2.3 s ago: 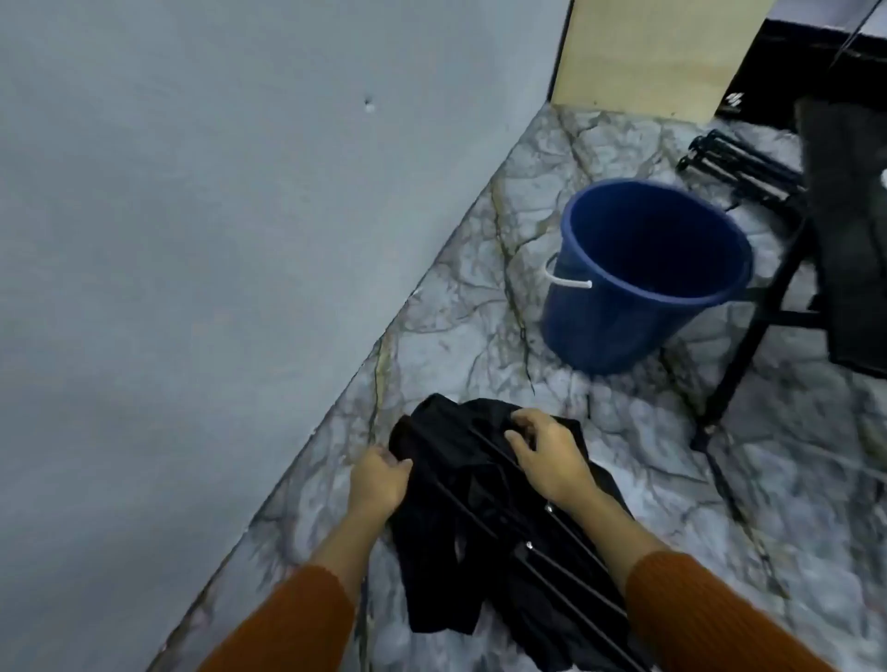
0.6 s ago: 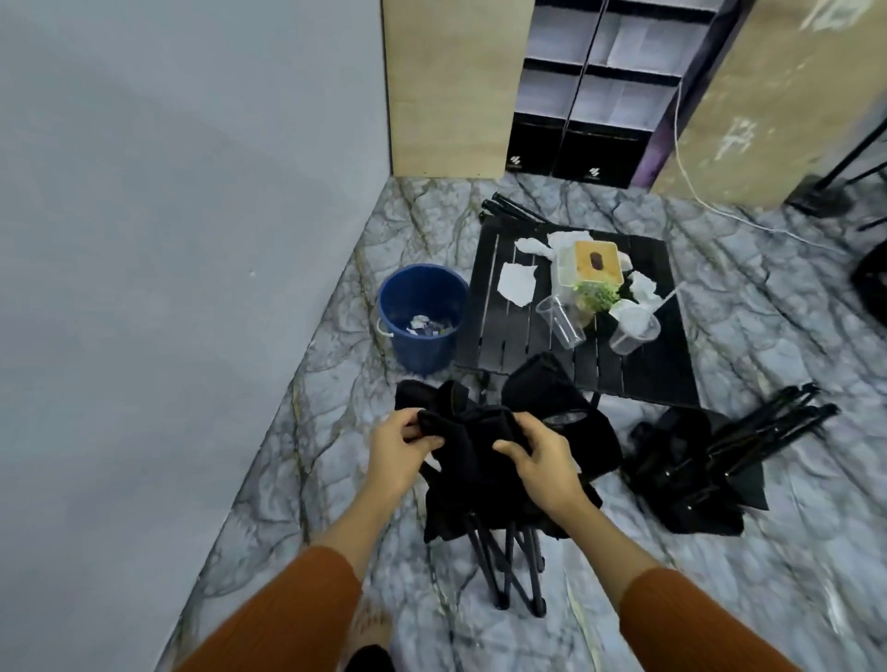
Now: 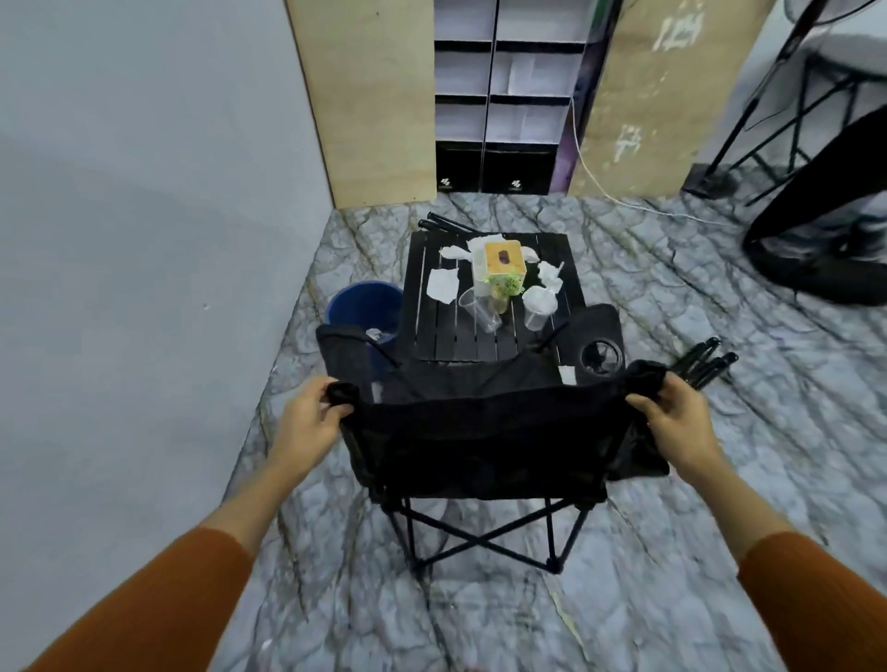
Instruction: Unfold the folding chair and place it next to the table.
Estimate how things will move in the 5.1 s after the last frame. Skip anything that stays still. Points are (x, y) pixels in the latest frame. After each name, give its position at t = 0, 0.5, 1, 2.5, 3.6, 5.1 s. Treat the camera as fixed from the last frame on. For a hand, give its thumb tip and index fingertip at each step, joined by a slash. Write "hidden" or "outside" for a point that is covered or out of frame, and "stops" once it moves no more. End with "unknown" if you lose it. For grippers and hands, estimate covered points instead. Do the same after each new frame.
black folding camping chair: (485, 436) (499, 469) (507, 476) (446, 528) stops
left hand: (345, 406)/(345, 391) (363, 514)/(386, 507) (397, 545)/(402, 530) (870, 452)/(842, 405) outside (779, 345)/(760, 356)
right hand: (631, 398)/(632, 381) (653, 561)/(653, 557) (700, 553)/(696, 544) outside outside (757, 271)/(732, 271)

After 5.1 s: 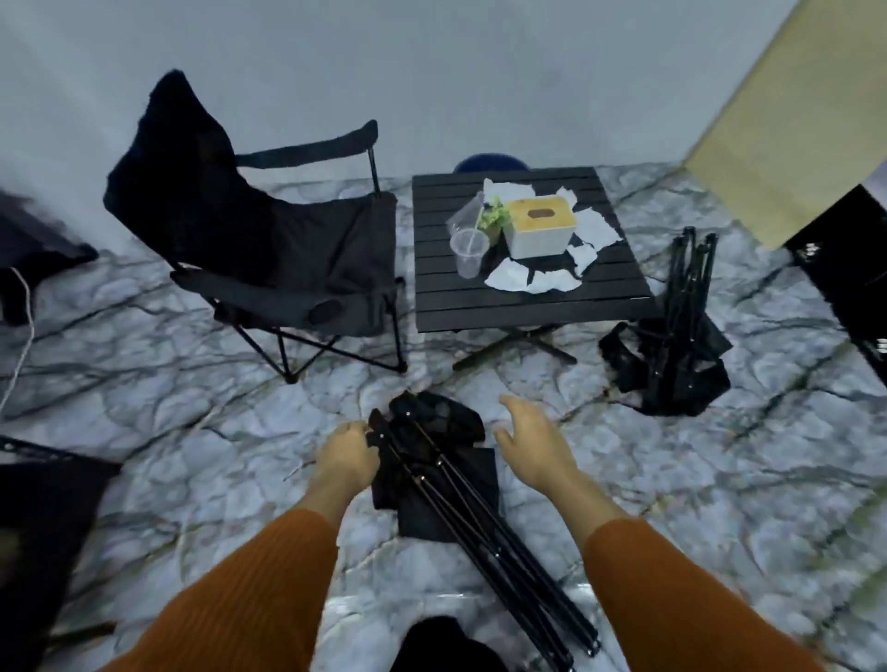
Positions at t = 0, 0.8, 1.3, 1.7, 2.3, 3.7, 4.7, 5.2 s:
black folding camping chair: (464, 506) (441, 467) (450, 470) (465, 503) (573, 514) (572, 481) (520, 411) (520, 411)
left hand: (373, 449)/(364, 427) (381, 428)/(377, 431) (388, 428)/(384, 432) (398, 457)/(396, 457) (611, 541)/(598, 517) outside/(563, 667) outside outside
right hand: (499, 426)/(505, 400) (404, 417)/(410, 404) (401, 414)/(407, 410) (416, 428)/(421, 414) (720, 510)/(709, 474) outside outside outside

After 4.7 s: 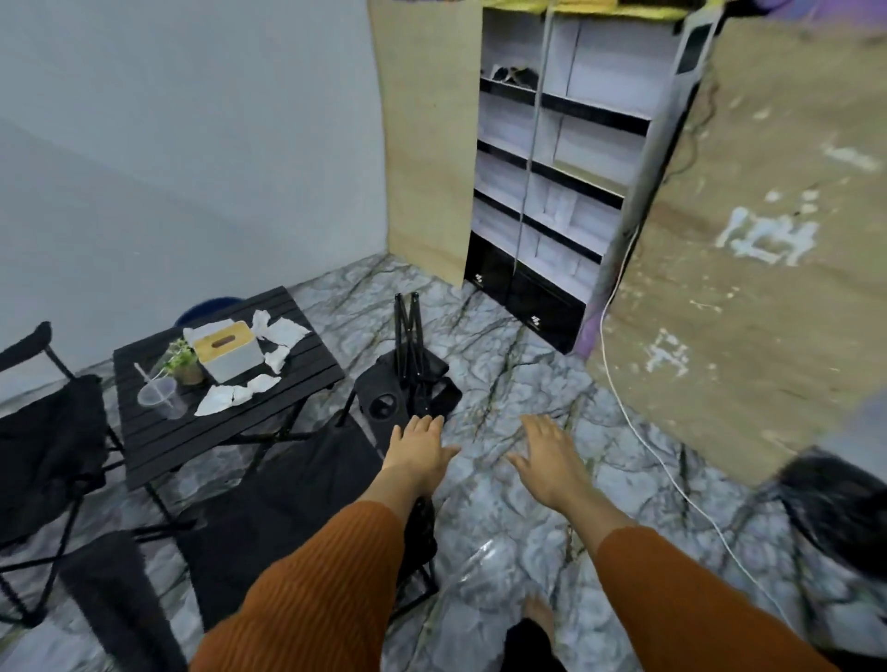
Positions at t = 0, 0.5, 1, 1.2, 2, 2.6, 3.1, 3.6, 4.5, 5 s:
black folding camping chair: (410, 374) (410, 374) (410, 374) (410, 374) (410, 374) (410, 374) (410, 374) (414, 387) (409, 390) (403, 313)
left hand: (458, 441)/(439, 412) (518, 316)/(497, 302) (498, 235)/(482, 225) (477, 205)/(462, 198) (375, 151)/(354, 149) (341, 219)/(319, 227) (406, 276)/(402, 292) (435, 376)/(439, 387) (421, 390)/(430, 396) (416, 283)/(418, 284)
right hand: (510, 448)/(524, 412) (553, 321)/(565, 300) (533, 236)/(539, 222) (508, 200)/(514, 190) (393, 139)/(384, 132) (345, 197)/(326, 197) (374, 247)/(360, 255) (401, 361)/(396, 367) (404, 398)/(399, 398) (390, 276)/(385, 281)

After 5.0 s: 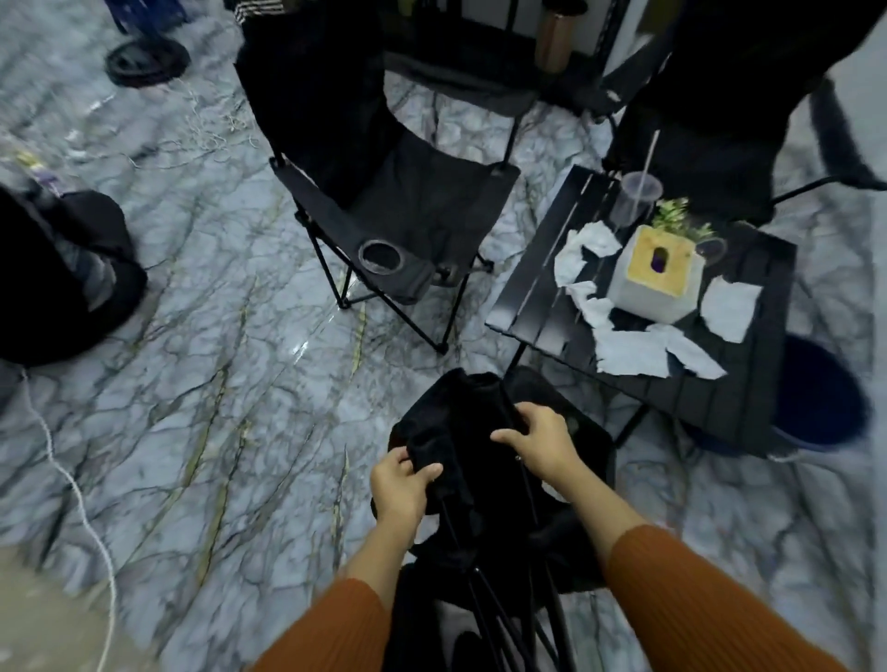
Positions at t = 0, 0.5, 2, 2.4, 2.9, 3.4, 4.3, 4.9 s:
black folding camping chair: (492, 506) (578, 517) (557, 512) (575, 536) (569, 529) (562, 512) stops
left hand: (440, 471)/(428, 460) (504, 538)/(515, 506) (345, 566)/(388, 559) (391, 614)/(412, 604) (349, 635)/(403, 610) (536, 475)/(553, 450) (550, 454)/(552, 412) (540, 416)/(537, 371)
right hand: (490, 432)/(498, 423) outside outside outside outside (842, 637)/(832, 627) (626, 504)/(656, 471) (656, 487)/(698, 460)

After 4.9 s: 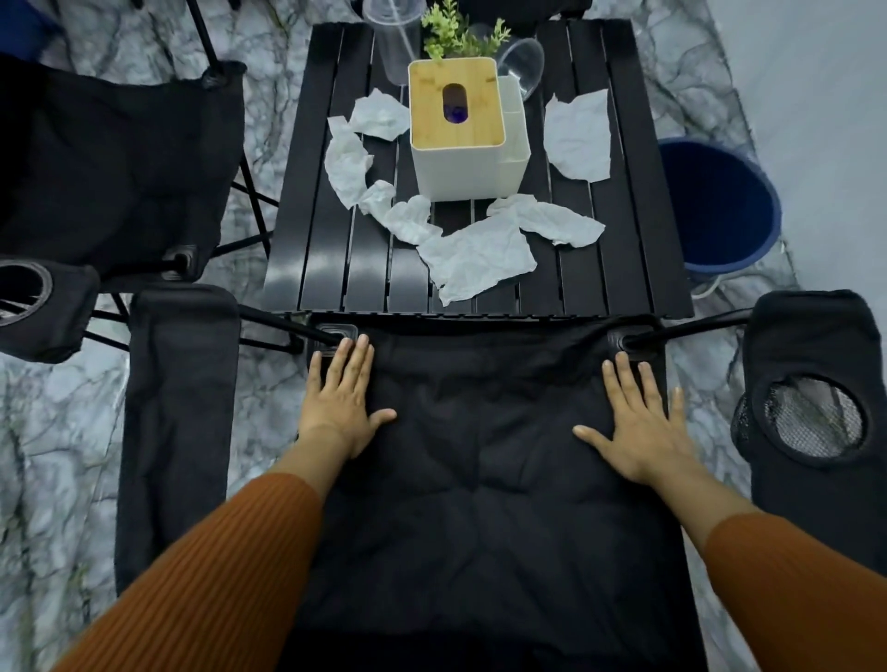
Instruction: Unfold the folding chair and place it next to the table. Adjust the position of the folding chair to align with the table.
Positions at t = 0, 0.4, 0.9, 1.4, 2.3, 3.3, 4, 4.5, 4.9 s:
black folding camping chair: (485, 485) (485, 485) (485, 485) (484, 488) (584, 644) stops
left hand: (396, 403)/(365, 344) (363, 453)/(348, 407) outside unknown
right hand: (576, 423)/(613, 362) (627, 457)/(636, 404) unknown

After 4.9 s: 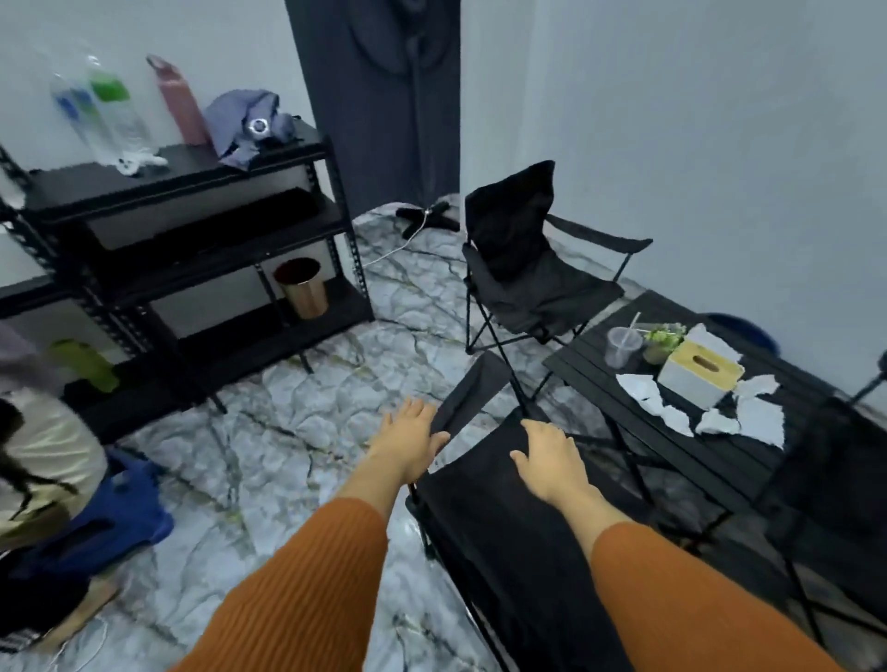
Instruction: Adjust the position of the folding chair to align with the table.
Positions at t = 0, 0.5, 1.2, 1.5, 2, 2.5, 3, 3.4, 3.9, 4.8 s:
black folding camping chair: (527, 540) (527, 540) (524, 522) (533, 494) (553, 480) (549, 476) (556, 488) stops
left hand: (444, 429)/(433, 400) (475, 402)/(484, 372) (388, 428)/(398, 441) (397, 399)/(411, 409) (434, 383)/(454, 388) (434, 376)/(449, 390) (518, 393)/(525, 383) (551, 442)/(563, 416) (544, 450)/(549, 427) (555, 375)/(557, 354)
right hand: (515, 450)/(526, 420) (548, 452)/(580, 430) outside/(586, 663) (594, 622)/(598, 595) (629, 593)/(630, 563) (568, 538)/(573, 552) (604, 468)/(628, 465) (589, 480)/(623, 473) (590, 503)/(625, 503) (608, 426)/(638, 413)

